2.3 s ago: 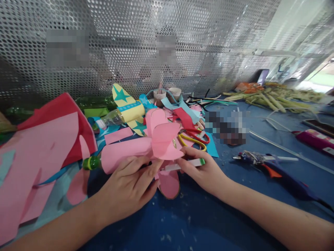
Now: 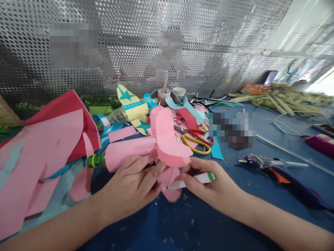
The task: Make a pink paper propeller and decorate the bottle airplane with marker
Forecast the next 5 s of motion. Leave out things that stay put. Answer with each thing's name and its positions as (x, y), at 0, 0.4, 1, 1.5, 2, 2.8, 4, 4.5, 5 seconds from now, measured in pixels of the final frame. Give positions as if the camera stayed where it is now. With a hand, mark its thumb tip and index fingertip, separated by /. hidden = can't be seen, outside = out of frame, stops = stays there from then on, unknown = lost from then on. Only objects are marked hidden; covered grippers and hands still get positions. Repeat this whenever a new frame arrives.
white marker with green end: (191, 181) (189, 173) (194, 167) (194, 167) (198, 170) (187, 169) (208, 168) (204, 171) (208, 166)
left hand: (160, 179)/(166, 164) (159, 177)/(167, 164) (159, 177)/(165, 164) (160, 177)/(165, 165) (159, 177)/(165, 164) (161, 178)/(164, 165) (161, 177)/(164, 165) (160, 178)/(165, 167) (161, 179)/(163, 171)
right hand: (184, 178)/(186, 185) (181, 168)/(182, 175) (180, 161)/(180, 165) (183, 163)/(185, 169) (193, 167)/(198, 172) (177, 166)/(176, 168) (198, 166)/(202, 174) (197, 170)/(201, 177) (197, 162)/(201, 171)

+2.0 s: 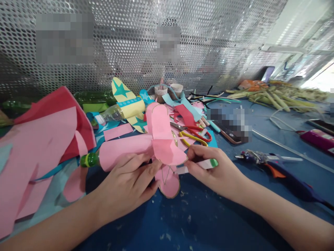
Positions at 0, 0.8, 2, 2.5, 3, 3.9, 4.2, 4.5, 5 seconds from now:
white marker with green end: (195, 167) (184, 166) (205, 165) (201, 168) (205, 163) (192, 161) stops
left hand: (156, 175)/(162, 162) (158, 176)/(161, 163) (158, 175)/(161, 163) (157, 176)/(162, 165) (158, 177)/(160, 169) (156, 176)/(160, 163) stops
right hand: (190, 164)/(195, 170) (174, 164)/(173, 166) (195, 163)/(199, 171) (194, 167)/(198, 174) (194, 159)/(198, 168) (180, 159)/(182, 163) (179, 160)/(180, 163) (178, 160)/(180, 164) (179, 161)/(182, 165)

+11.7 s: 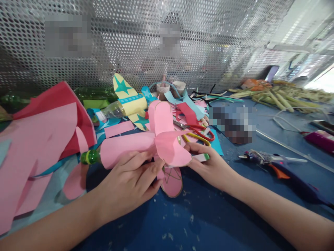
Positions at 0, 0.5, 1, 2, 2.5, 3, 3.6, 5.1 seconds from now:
white marker with green end: (192, 160) (192, 160) (192, 159) (191, 160) (191, 161) (195, 156) (195, 157) (198, 150)
left hand: (158, 175)/(163, 163) (158, 175)/(162, 164) (158, 175)/(162, 164) (159, 175)/(162, 162) (158, 174)/(162, 163) (156, 176)/(160, 169) (154, 175)/(160, 173) (154, 175)/(161, 169)
right hand: (178, 157)/(186, 163) (178, 158)/(185, 164) (179, 157)/(185, 162) (179, 159)/(185, 164) (179, 158)/(186, 164) (179, 156)/(185, 161) (177, 157)/(185, 162) (184, 146)/(192, 154)

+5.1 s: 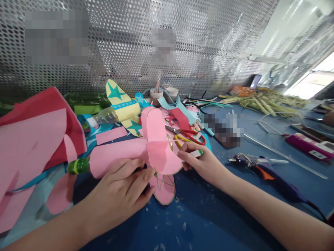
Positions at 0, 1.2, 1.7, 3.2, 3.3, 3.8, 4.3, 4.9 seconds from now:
white marker with green end: (190, 156) (192, 156) (199, 147) (178, 154) (178, 154) (178, 154) (181, 150) (181, 154)
left hand: (147, 183)/(154, 176) (148, 184)/(154, 173) (148, 183)/(154, 176) (148, 185)/(151, 183) (147, 185)/(151, 183) (150, 186)/(152, 181) (148, 185)/(156, 171) (146, 185)/(155, 168)
right hand: (177, 152)/(185, 160) (179, 153)/(185, 161) (189, 139)/(191, 148) (238, 133)/(228, 134) (235, 135)/(227, 141) (193, 172)/(190, 172) (179, 157)/(169, 149) (187, 163)/(172, 155)

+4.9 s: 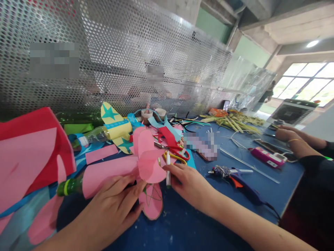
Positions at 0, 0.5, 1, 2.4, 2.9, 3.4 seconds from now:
white marker with green end: (169, 169) (168, 178) stops
right hand: (175, 178)/(162, 171) (196, 143)/(193, 138) unknown

